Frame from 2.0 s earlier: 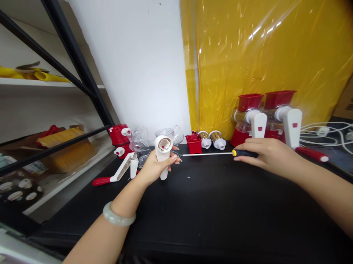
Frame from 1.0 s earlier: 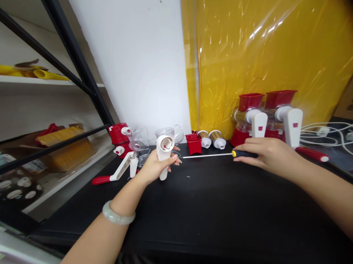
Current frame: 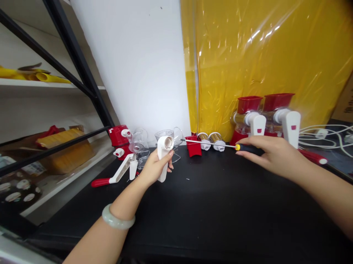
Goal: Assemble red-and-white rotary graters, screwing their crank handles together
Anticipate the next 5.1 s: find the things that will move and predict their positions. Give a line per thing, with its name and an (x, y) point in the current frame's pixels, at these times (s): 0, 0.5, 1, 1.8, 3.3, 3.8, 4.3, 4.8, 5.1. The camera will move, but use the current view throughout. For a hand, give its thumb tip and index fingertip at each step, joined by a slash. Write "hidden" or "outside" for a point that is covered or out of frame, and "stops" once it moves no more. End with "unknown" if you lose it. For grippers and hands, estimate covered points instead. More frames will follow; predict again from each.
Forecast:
white plastic crank arm: (163, 156) (166, 156) (167, 157) (162, 157) (167, 162) stops
black-and-yellow screwdriver: (229, 147) (225, 151) (225, 152) (219, 148) (222, 154) stops
left hand: (175, 153)/(172, 155) (178, 154)/(171, 159) (179, 156)/(174, 158) (174, 154)/(169, 159) (176, 162)/(173, 161) stops
right hand: (241, 154)/(237, 147) (236, 158)/(233, 150) (236, 159)/(233, 152) (248, 143)/(246, 141) (251, 149)/(251, 155) (251, 148)/(251, 155) (250, 152)/(247, 147) (248, 155)/(247, 152) (252, 152)/(248, 147)

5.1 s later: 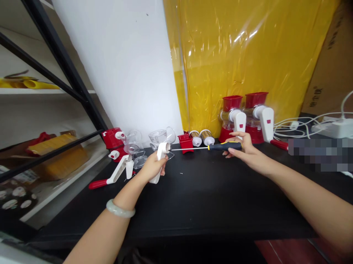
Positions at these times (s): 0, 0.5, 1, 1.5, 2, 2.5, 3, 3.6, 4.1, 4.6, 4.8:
right hand: (231, 145)/(229, 141) (227, 149)/(228, 147) (226, 148)/(228, 152) (227, 146)/(230, 154) (228, 147)/(229, 148) (226, 150)/(226, 144) (225, 153)/(225, 146) (225, 152)/(227, 152) (226, 149)/(230, 154) (225, 150)/(231, 155) (225, 148)/(229, 152)

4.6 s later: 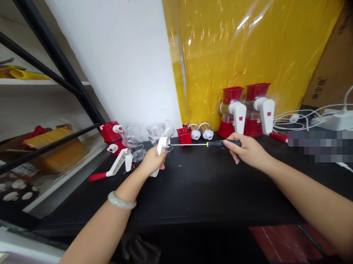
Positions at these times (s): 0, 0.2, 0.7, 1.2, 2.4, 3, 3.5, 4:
white plastic crank arm: (159, 154) (160, 154) (160, 153) (161, 154) (172, 154) stops
black-and-yellow screwdriver: (206, 144) (206, 144) (207, 143) hidden (216, 148) stops
left hand: (168, 154)/(165, 152) (168, 154)/(165, 153) (168, 153)/(165, 153) (171, 157)/(168, 154) (180, 166)/(176, 158) (180, 166)/(175, 160) (180, 167)/(175, 160) (179, 168)/(175, 156)

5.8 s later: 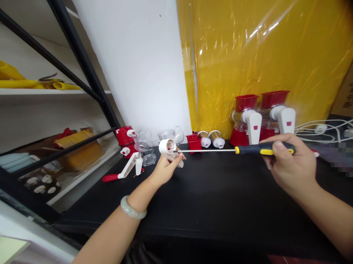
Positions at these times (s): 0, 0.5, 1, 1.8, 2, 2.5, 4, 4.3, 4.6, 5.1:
white plastic crank arm: (169, 151) (169, 151) (169, 150) (168, 151) (168, 151) (169, 155) (171, 160) stops
black-and-yellow screwdriver: (236, 150) (236, 150) (234, 149) (221, 145) (221, 146) (219, 145) (219, 148) stops
right hand: (271, 142)/(264, 146) (269, 141)/(264, 146) (265, 140)/(261, 144) (255, 143)/(246, 136) (258, 140)/(244, 137) (248, 146)/(246, 140) (243, 149)/(245, 148) (245, 150)/(247, 142) (246, 149)/(244, 143) (241, 152)/(243, 145)

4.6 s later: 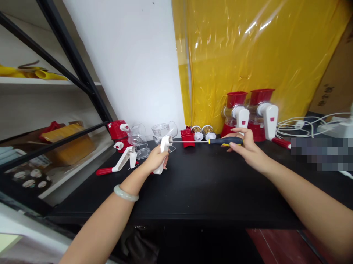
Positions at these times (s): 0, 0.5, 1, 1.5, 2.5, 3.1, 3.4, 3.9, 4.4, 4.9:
right hand: (232, 142)/(232, 137) (228, 144)/(231, 138) (228, 142)/(231, 147) (229, 140)/(232, 147) (225, 148)/(229, 145) (230, 139)/(234, 145) (227, 145)/(228, 143) (227, 142)/(232, 147) (229, 140)/(232, 148) (229, 141)/(231, 144)

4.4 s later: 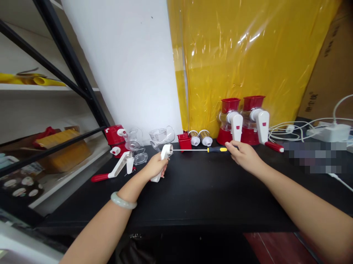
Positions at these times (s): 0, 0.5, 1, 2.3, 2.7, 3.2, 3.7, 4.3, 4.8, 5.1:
right hand: (224, 145)/(228, 152) (224, 146)/(227, 149) (221, 148)/(225, 147) (222, 146)/(226, 152) (222, 148)/(224, 149) (221, 150)/(224, 149) (222, 150)/(224, 147) (222, 147)/(226, 149) (223, 148)/(223, 145) (222, 145)/(225, 150)

